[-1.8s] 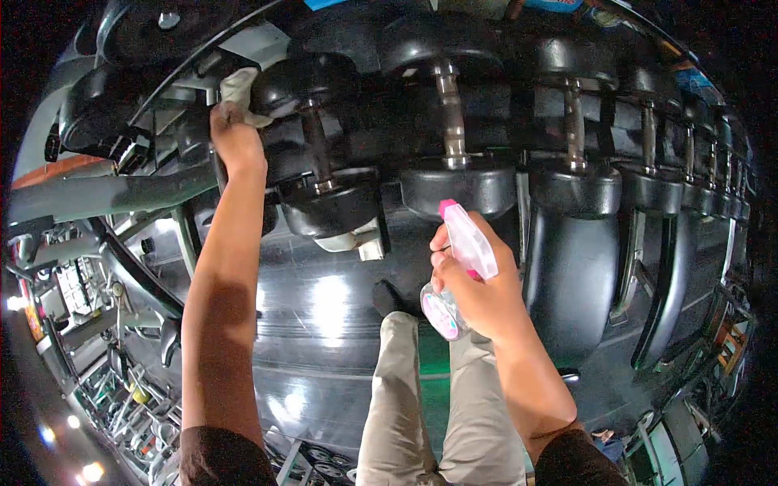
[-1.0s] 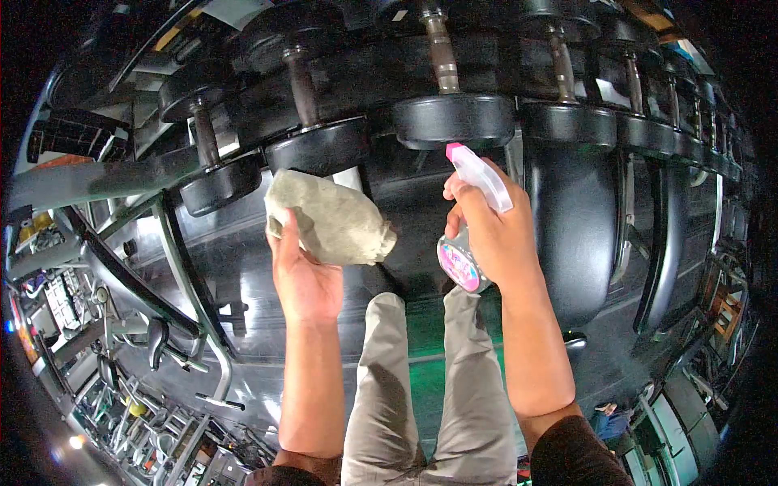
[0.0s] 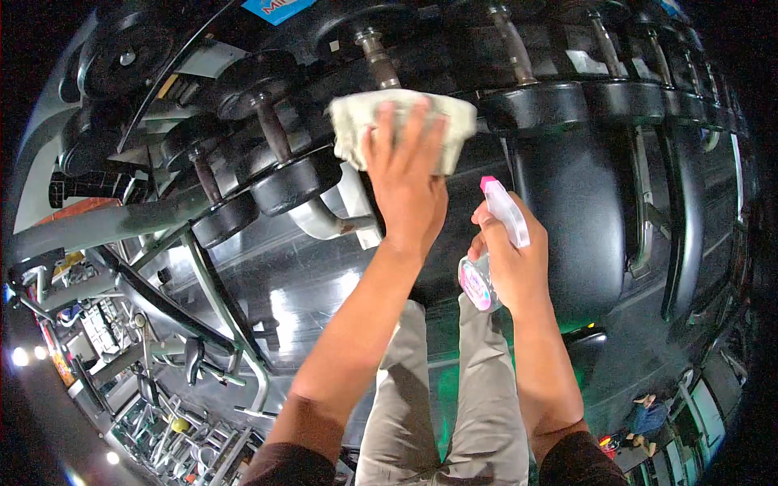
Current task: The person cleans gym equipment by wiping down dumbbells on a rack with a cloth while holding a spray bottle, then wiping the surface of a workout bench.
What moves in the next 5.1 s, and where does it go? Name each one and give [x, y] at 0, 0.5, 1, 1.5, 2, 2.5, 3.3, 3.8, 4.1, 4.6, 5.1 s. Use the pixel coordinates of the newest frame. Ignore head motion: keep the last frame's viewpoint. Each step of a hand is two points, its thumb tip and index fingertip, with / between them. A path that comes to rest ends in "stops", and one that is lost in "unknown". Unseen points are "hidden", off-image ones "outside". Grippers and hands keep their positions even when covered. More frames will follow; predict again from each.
pale green cleaning cloth: [401, 128] [406, 125] [329, 130] [427, 109] [452, 103] [359, 174] [442, 157] [399, 179] [464, 154] [364, 194] [362, 98]
clear spray bottle with pink nozzle: [489, 245] [481, 255] [497, 251] [512, 252] [504, 259] [508, 259] [491, 258] [498, 257] [515, 248] [517, 259] [500, 262]
left hand: [425, 157]/[444, 114] [416, 175]/[443, 154] [346, 139]/[342, 133] [449, 143]/[476, 111] [465, 169]/[469, 158] [373, 178]/[361, 161] [406, 146]/[403, 133] [361, 178]/[365, 166] [433, 153]/[435, 133] [331, 191]/[336, 174] [442, 99]/[438, 98]
right hand: [484, 212]/[481, 218] [473, 221]/[470, 227] [488, 218]/[485, 222] [505, 222]/[501, 225] [498, 228]/[493, 230] [502, 227]/[498, 228] [489, 223]/[483, 219] [491, 224]/[488, 225] [510, 215]/[506, 214] [514, 227]/[509, 227] [492, 233]/[491, 233]

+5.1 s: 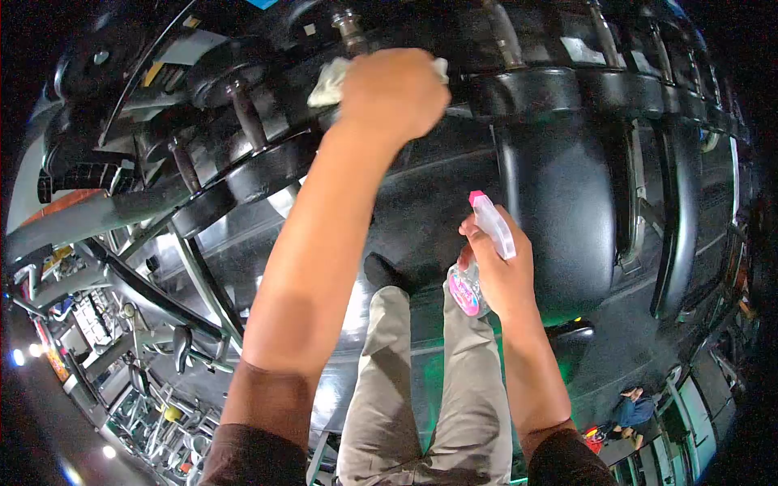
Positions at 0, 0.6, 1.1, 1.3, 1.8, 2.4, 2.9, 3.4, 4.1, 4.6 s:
pale green cleaning cloth: [334, 83] [344, 82] [323, 103] [375, 79] [309, 71] [367, 36] [364, 52] [412, 77] [344, 51] [362, 74]
clear spray bottle with pink nozzle: [478, 256] [443, 242] [470, 217] [473, 207] [507, 189] [462, 185] [464, 206] [469, 204] [478, 178] [450, 194]
left hand: [419, 82]/[416, 82] [327, 98]/[335, 87] [402, 75]/[404, 73] [456, 94]/[449, 95] [300, 79]/[299, 84] [369, 56]/[366, 37] [341, 72]/[351, 55] [398, 74]/[386, 67] [327, 40]/[334, 35] [352, 81]/[359, 68]
right hand: [470, 225]/[469, 225] [438, 202]/[434, 199] [471, 174]/[464, 171] [471, 160]/[464, 157] [496, 150]/[488, 151] [448, 142]/[441, 140] [451, 163]/[445, 164] [455, 161]/[448, 163] [466, 137]/[458, 137] [437, 149]/[431, 140]

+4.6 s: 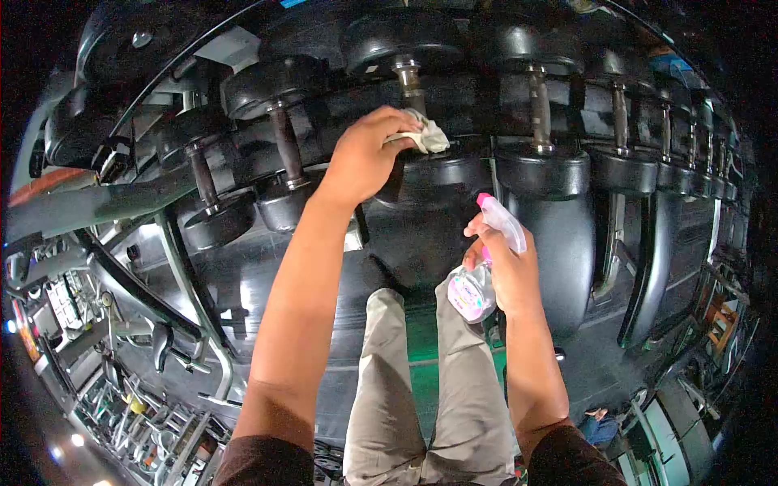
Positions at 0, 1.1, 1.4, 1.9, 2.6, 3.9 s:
pale green cleaning cloth: [421, 134] [409, 141] [340, 148] [326, 152] [377, 17] [312, 58]
clear spray bottle with pink nozzle: [483, 260] [490, 238] [485, 184] [448, 127] [514, 159] [535, 200]
left hand: [409, 138]/[418, 126] [393, 145]/[394, 142] [305, 160]/[322, 143] [279, 167]/[301, 141] [385, 37]/[370, 34] [322, 68]/[329, 62]
right hand: [479, 223]/[471, 209] [495, 193]/[485, 177] [474, 125]/[461, 127] [419, 54]/[416, 79] [506, 101]/[490, 108] [527, 152]/[517, 160]

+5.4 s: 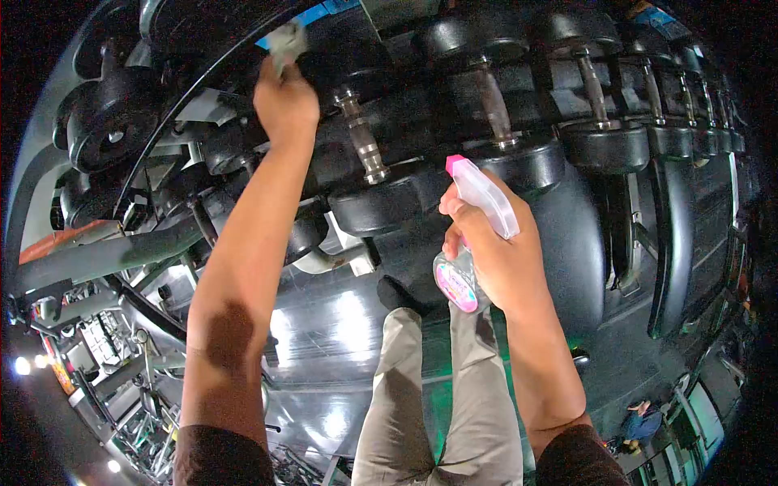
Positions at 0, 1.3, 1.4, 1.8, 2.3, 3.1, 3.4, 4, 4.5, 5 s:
pale green cleaning cloth: [286, 45] [286, 49] [280, 60] [387, 210] [408, 270] [551, 142] [547, 171] [458, 185] [565, 161] [561, 156]
clear spray bottle with pink nozzle: [468, 238] [549, 259] [553, 258] [562, 261] [551, 265] [574, 297] [571, 303] [584, 308] [582, 308] [577, 304]
left hand: [288, 56]/[287, 49] [282, 57]/[277, 54] [277, 76]/[273, 75] [351, 223]/[347, 196] [373, 265]/[373, 241] [558, 185]/[577, 177] [532, 203]/[568, 197] [459, 182]/[440, 163] [553, 178]/[579, 167] [556, 189]/[565, 181]
right hand: [454, 201]/[448, 205] [541, 227]/[539, 227] [551, 225]/[547, 224] [575, 218]/[562, 215] [564, 221]/[555, 209] [582, 267]/[575, 265] [579, 272]/[572, 272] [594, 280]/[586, 274] [591, 281]/[582, 266] [587, 275]/[575, 262]

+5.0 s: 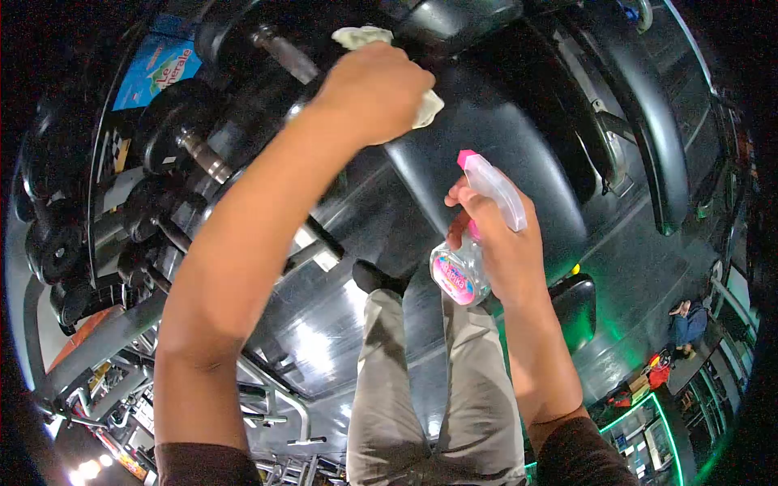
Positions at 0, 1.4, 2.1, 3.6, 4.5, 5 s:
pale green cleaning cloth: [387, 63] [388, 36] [286, 107] [355, 152] [359, 147] [402, 109]
clear spray bottle with pink nozzle: [473, 232] [472, 233] [493, 233] [490, 230] [498, 227] [499, 232]
left hand: [400, 101]/[414, 86] [374, 46]/[378, 38] [268, 135]/[266, 123] [293, 189]/[306, 166] [304, 179]/[313, 154] [338, 118]/[362, 114]
right hand: [463, 187]/[451, 176] [467, 192]/[456, 194] [491, 194]/[477, 193] [490, 187]/[479, 188] [501, 183]/[486, 179] [500, 188]/[486, 175]

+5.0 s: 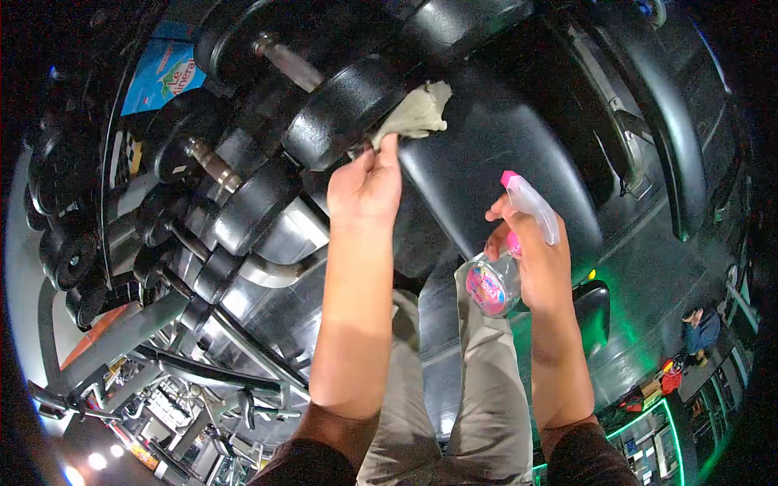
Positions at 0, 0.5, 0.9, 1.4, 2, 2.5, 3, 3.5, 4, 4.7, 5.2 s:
pale green cleaning cloth: [411, 115] [317, 190] [208, 122] [279, 54] [250, 99] [199, 31] [200, 88] [206, 16] [218, 19] outside [226, 0]
clear spray bottle with pink nozzle: [508, 248] [496, 238] [455, 219] [471, 199] [377, 129] [341, 146] [371, 137] [378, 137] [387, 136] [386, 144] [412, 145]
left hand: [345, 127]/[371, 121] [276, 221]/[286, 202] [193, 138]/[194, 123] [289, 63]/[279, 65] [223, 107]/[235, 93] [211, 49]/[197, 33] [205, 87]/[199, 89] [218, 21]/[210, 0] [213, 59]/[229, 16] [295, 9]/outside [229, 11]/[221, 3]
right hand: [510, 204]/[497, 188] [495, 191]/[482, 175] [448, 161]/[436, 152] [443, 149]/[439, 153] [348, 81]/[347, 93] [324, 95]/[326, 105] [354, 87]/[350, 98] [361, 93]/[357, 100] [368, 94]/[363, 101] [368, 98]/[368, 110] [396, 102]/[389, 110]

